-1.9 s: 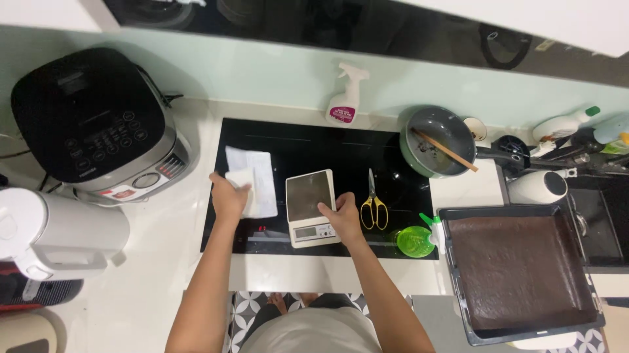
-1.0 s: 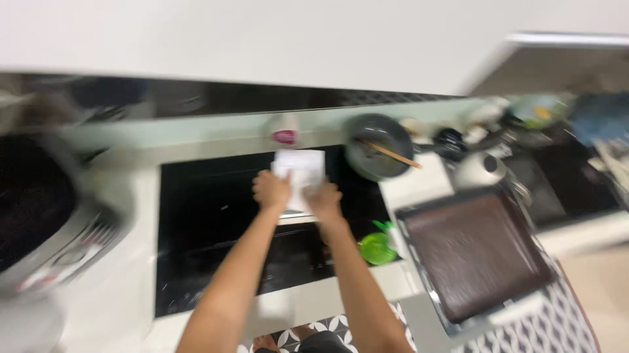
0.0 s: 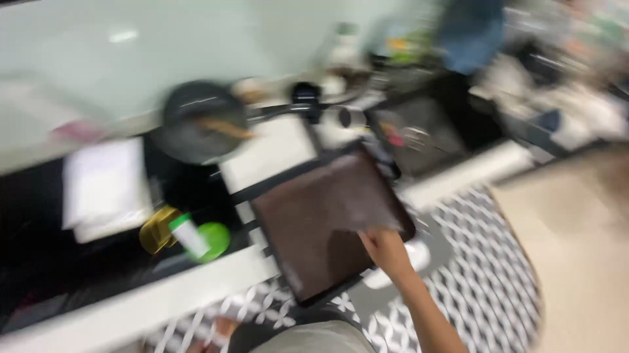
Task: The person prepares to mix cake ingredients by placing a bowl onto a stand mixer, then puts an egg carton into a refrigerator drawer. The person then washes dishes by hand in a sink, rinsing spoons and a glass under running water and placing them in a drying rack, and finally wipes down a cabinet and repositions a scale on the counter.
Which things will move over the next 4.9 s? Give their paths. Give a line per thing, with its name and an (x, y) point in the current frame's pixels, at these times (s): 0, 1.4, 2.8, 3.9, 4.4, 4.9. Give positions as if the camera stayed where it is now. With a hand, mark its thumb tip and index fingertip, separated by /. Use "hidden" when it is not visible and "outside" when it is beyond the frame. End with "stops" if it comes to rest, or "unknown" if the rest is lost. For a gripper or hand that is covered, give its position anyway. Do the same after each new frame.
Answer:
scissors with black and green handles: hidden outside (232, 327) hidden hidden hidden
left hand: (217, 341)/(212, 347) outside (213, 333)/(216, 321) (393, 51)/(398, 43) (418, 135)/(414, 124) outside
right hand: (360, 234)/(374, 242) outside (307, 272)/(298, 274) unknown

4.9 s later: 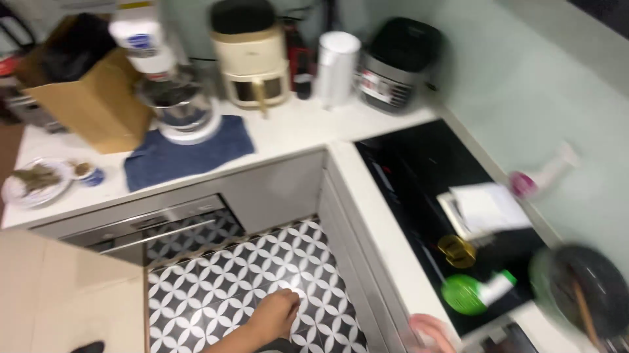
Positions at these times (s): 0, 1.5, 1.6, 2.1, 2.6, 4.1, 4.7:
left hand: (299, 309)/(297, 309) (165, 172)/(153, 177) (166, 172)/(153, 177) (162, 170)/(150, 175) (158, 171)/(146, 174) (160, 165)/(147, 168) (159, 166)/(147, 169)
right hand: (404, 317)/(397, 312) (203, 46)/(204, 53) (199, 53)/(202, 60) (208, 58)/(206, 66) (192, 42)/(192, 47) (194, 42)/(197, 47) (106, 27)/(102, 13)

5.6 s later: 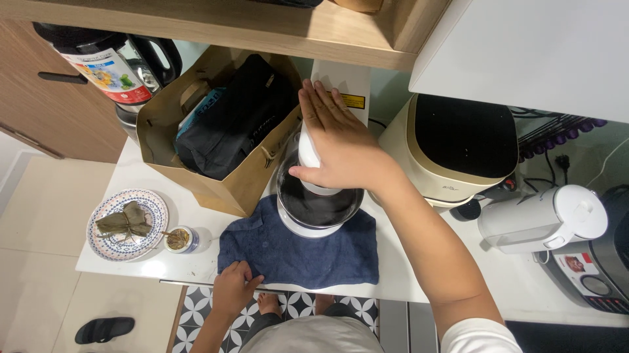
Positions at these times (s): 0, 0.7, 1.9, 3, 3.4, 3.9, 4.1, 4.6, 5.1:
left hand: (262, 277)/(247, 280) (266, 235)/(261, 229) (270, 274)/(253, 260) (305, 187)/(292, 167) (329, 179)/(321, 156) (330, 182)/(331, 151) (316, 182)/(308, 150) (301, 234)/(275, 182) (308, 235)/(282, 181)
right hand: (291, 170)/(306, 89) (290, 176)/(306, 87) (294, 173)/(302, 89) (315, 137)/(320, 81) (377, 208)/(377, 206) (326, 241)/(347, 208) (335, 236)/(367, 196) (325, 236)/(353, 191) (327, 235)/(351, 189)

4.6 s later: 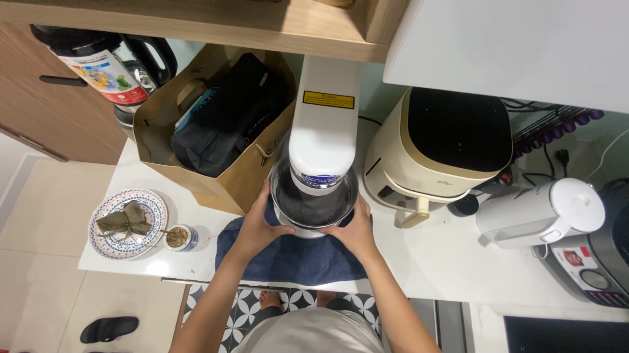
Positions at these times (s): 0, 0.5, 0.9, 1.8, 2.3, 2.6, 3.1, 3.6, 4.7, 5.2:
left hand: (296, 231)/(269, 179) (303, 231)/(277, 178) (310, 233)/(279, 179) (309, 235)/(271, 172) (312, 233)/(282, 175) (313, 234)/(286, 179) (449, 142)/(436, 123) (504, 187)/(506, 168) (414, 318)/(415, 284) (452, 312)/(460, 292)
right hand: (320, 233)/(347, 188) (322, 231)/(346, 186) (321, 230)/(341, 189) (316, 232)/(351, 180) (319, 233)/(347, 179) (351, 220)/(361, 193) (490, 176)/(444, 184) (488, 174)/(456, 174) (402, 295)/(386, 295) (433, 300)/(420, 298)

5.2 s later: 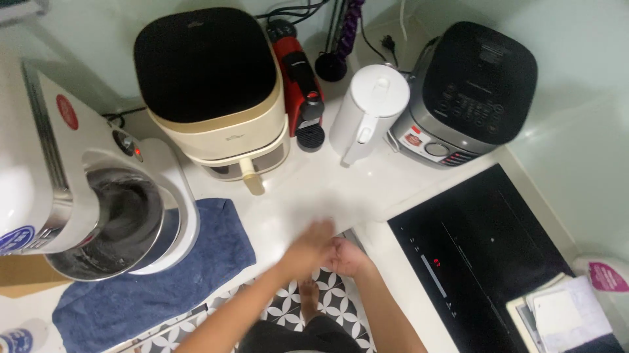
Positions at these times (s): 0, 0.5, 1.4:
left hand: (332, 249)/(332, 226) (339, 329)/(341, 326) outside
right hand: (327, 242)/(315, 247) outside (334, 317)/(346, 331)

